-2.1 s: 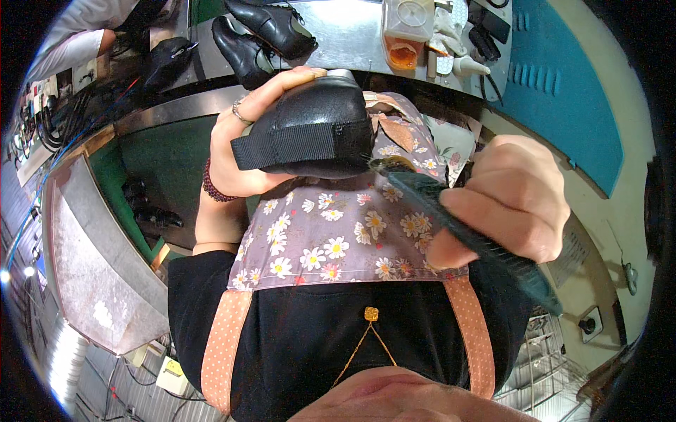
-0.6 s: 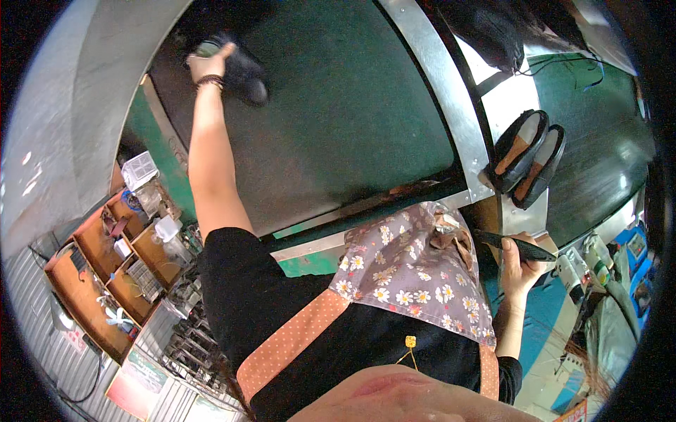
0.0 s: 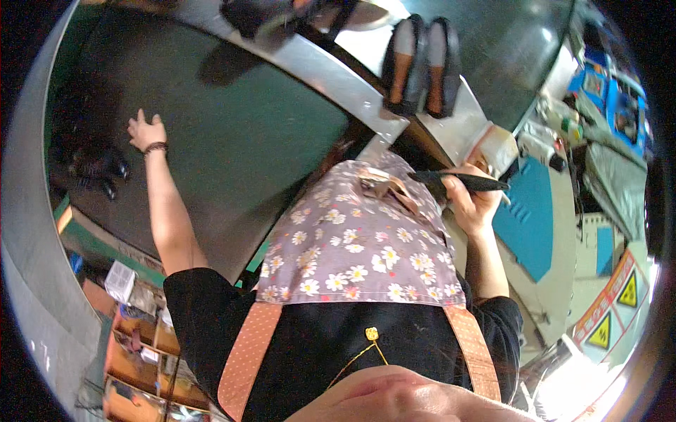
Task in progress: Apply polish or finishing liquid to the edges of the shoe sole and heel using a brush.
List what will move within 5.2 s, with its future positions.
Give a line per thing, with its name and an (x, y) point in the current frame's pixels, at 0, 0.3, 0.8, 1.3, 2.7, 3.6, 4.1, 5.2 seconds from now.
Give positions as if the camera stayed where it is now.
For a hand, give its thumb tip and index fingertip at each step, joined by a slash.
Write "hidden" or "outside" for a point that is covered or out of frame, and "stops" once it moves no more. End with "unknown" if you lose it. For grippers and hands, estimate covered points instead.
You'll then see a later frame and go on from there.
teal-handled brush: (458, 180) (461, 186) (454, 180) (425, 153) (435, 159) (479, 220) (482, 225) (504, 235)
black leather heeled shoe: (405, 63) (405, 63) (311, 41) (295, 79) (356, 103) (508, 219) (519, 229) (514, 240)
left hand: (155, 114)/(144, 106) (356, 111)/(366, 95) (304, 67)/(267, 42) (251, 97)/(263, 92) (302, 106)/(335, 83) (376, 193)/(412, 123) (384, 200)/(424, 138) unknown
right hand: (442, 179)/(445, 173) (448, 185)/(454, 171) (455, 173)/(452, 170) (419, 142)/(418, 147) (441, 149)/(430, 157) (488, 217)/(470, 207) (470, 212)/(474, 208) (494, 229)/(488, 226)

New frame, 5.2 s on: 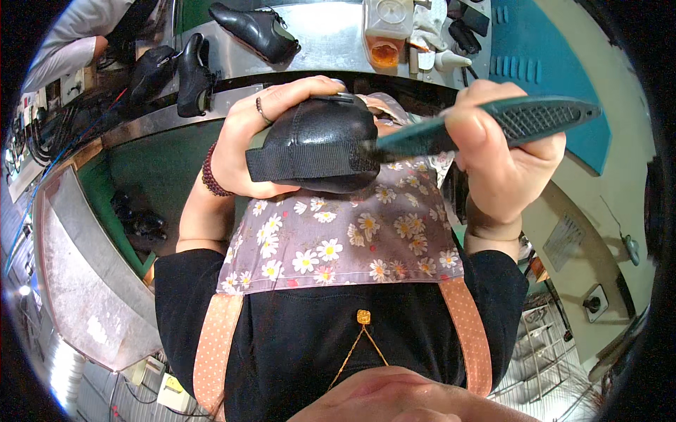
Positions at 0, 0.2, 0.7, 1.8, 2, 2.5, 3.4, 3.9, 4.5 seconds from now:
teal-handled brush: (481, 127) (481, 130) (483, 139) (441, 256) (442, 253) (487, 247) (417, 174) (329, 53) (377, 61)
black leather heeled shoe: (317, 141) (319, 145) (323, 147) (324, 145) (325, 145) (323, 145) (267, 168) (190, 163) (147, 192)
right hand: (434, 126)/(444, 125) (444, 128)/(452, 124) (436, 162)/(450, 136) (401, 269)/(441, 227) (400, 272)/(441, 232) (438, 299)/(480, 225) (395, 225)/(400, 150) (310, 63)/(323, 57) (357, 73)/(369, 72)

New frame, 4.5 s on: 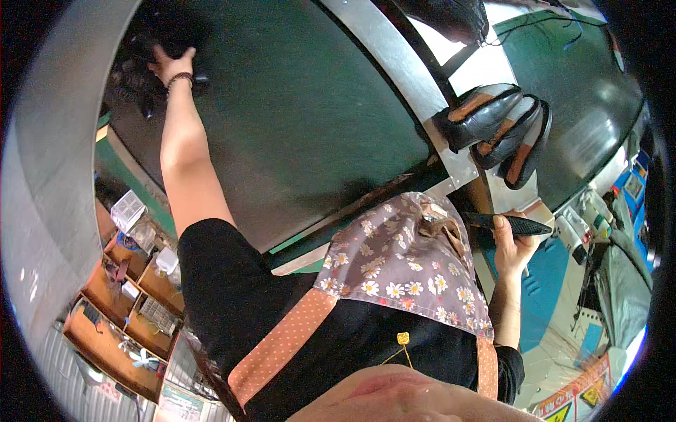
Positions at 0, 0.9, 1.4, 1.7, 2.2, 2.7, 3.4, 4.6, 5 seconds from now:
teal-handled brush: (507, 224) (502, 244) (479, 220) (474, 205) (467, 208) (511, 248) (520, 281) (535, 302) (535, 308)
black leather heeled shoe: (475, 116) (457, 85) (379, 106) (389, 122) (395, 123) (530, 234) (559, 290) (562, 311) (566, 317)
left hand: (193, 45)/(156, 48) (409, 100)/(424, 69) (357, 113)/(341, 98) (364, 110)/(324, 77) (359, 122)/(388, 105) (445, 206)/(481, 169) (466, 234)/(511, 197) (463, 263)/(503, 206) (469, 258)/(511, 217)
right hand: (495, 216)/(497, 220) (494, 236)/(503, 229) (482, 212)/(476, 213) (475, 193)/(473, 196) (476, 201)/(463, 209) (525, 249)/(507, 240) (525, 280)/(518, 267) (542, 299)/(531, 287) (541, 308)/(530, 292)

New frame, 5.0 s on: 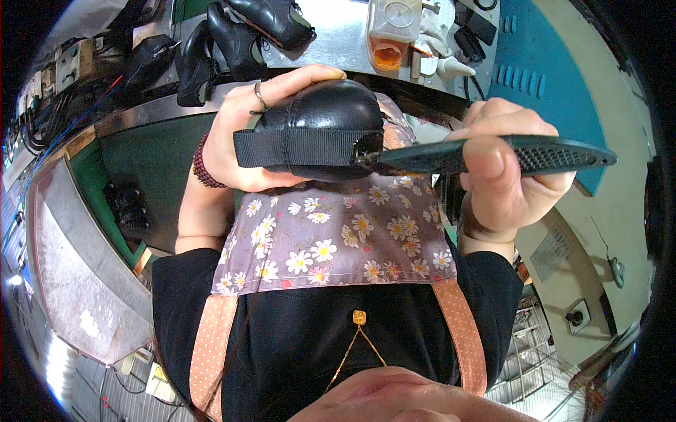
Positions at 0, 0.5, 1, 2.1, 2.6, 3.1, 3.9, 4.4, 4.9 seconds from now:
teal-handled brush: (486, 156) (489, 118) (493, 137) (497, 130) (445, 222) (452, 236) (447, 190) (375, 68) (386, 63)
black leather heeled shoe: (317, 131) (319, 136) (298, 128) (325, 138) (325, 124) (331, 121) (269, 141) (204, 161) (161, 164)
left hand: (312, 174)/(334, 72) (315, 176)/(339, 77) (317, 171)/(321, 64) (319, 181)/(343, 81) (331, 174)/(343, 70) (341, 164)/(354, 66) (268, 181)/(281, 72) (230, 184)/(183, 135) (136, 153)/(128, 177)
right hand: (477, 148)/(458, 131) (475, 93)/(471, 93) (479, 125)/(471, 119) (481, 128)/(468, 117) (408, 243)/(451, 198) (410, 259)/(450, 208) (422, 258)/(437, 163) (348, 83)/(356, 72) (366, 74)/(377, 74)

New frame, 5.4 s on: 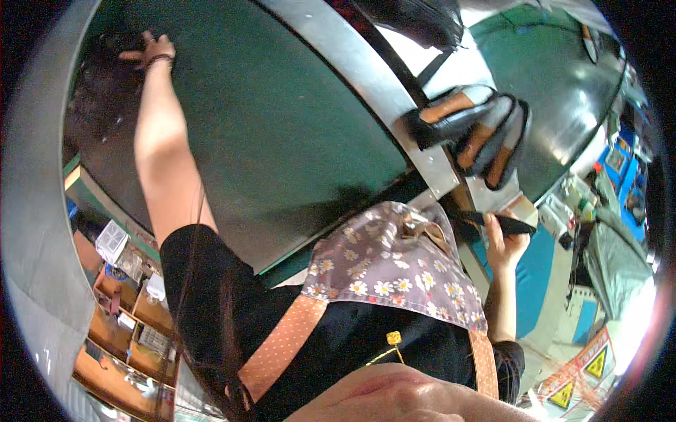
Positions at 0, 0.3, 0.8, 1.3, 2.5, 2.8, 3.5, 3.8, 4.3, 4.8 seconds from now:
teal-handled brush: (494, 222) (491, 227) (484, 231) (463, 210) (496, 227) (508, 260) (500, 271) (513, 282) (518, 284) (515, 289)
black leather heeled shoe: (452, 116) (452, 116) (400, 63) (371, 116) (503, 208) (538, 265) (543, 279) (545, 285) (543, 296) (542, 295)
left hand: (163, 37)/(148, 31) (335, 61)/(339, 31) (350, 86)/(355, 42) (357, 128)/(319, 105) (422, 184)/(456, 147) (448, 219)/(489, 187) (453, 229)/(493, 203) (454, 245)/(488, 200) (454, 261)/(487, 211) (453, 264)/(488, 213)
right hand: (487, 214)/(490, 222) (482, 221)/(484, 216) (481, 227)/(482, 222) (466, 203)/(461, 205) (507, 226)/(493, 222) (520, 261)/(504, 251) (498, 267)/(499, 260) (510, 275)/(512, 272) (521, 284)/(510, 272) (519, 289)/(511, 275)

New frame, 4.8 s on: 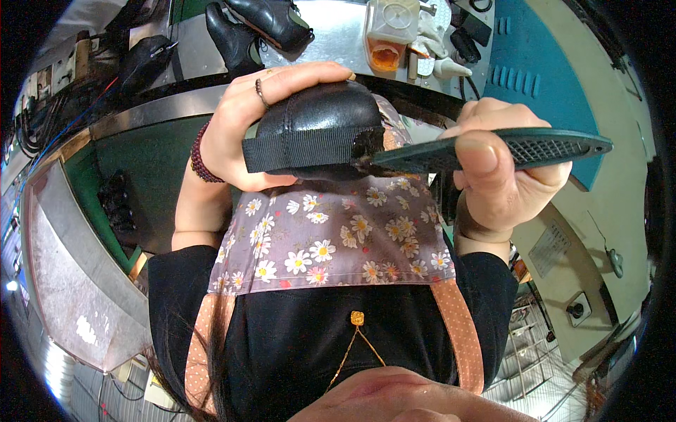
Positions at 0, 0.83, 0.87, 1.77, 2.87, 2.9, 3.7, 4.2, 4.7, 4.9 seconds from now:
teal-handled brush: (484, 151) (493, 133) (498, 130) (500, 136) (478, 105) (465, 100) (401, 41) (378, 49) (412, 62) (441, 70)
black leather heeled shoe: (319, 131) (311, 125) (311, 123) (334, 136) (301, 116) (294, 117) (183, 151) (140, 198) (127, 198) (127, 198)
left hand: (306, 200)/(335, 73) (307, 176)/(327, 64) (308, 176)/(325, 63) (327, 180)/(351, 81) (306, 164)/(311, 54) (299, 168)/(305, 54) (206, 164)/(167, 140) (126, 187)/(114, 212) (160, 180)/(143, 184) (192, 97)/(174, 90)
right hand: (471, 146)/(459, 125) (492, 123)/(469, 114) (491, 113)/(471, 110) (467, 139)/(468, 129) (453, 99)/(451, 101) (435, 94)/(438, 97) (379, 32)/(389, 43) (359, 41)/(376, 58) (397, 53)/(405, 66) (430, 62)/(427, 72)

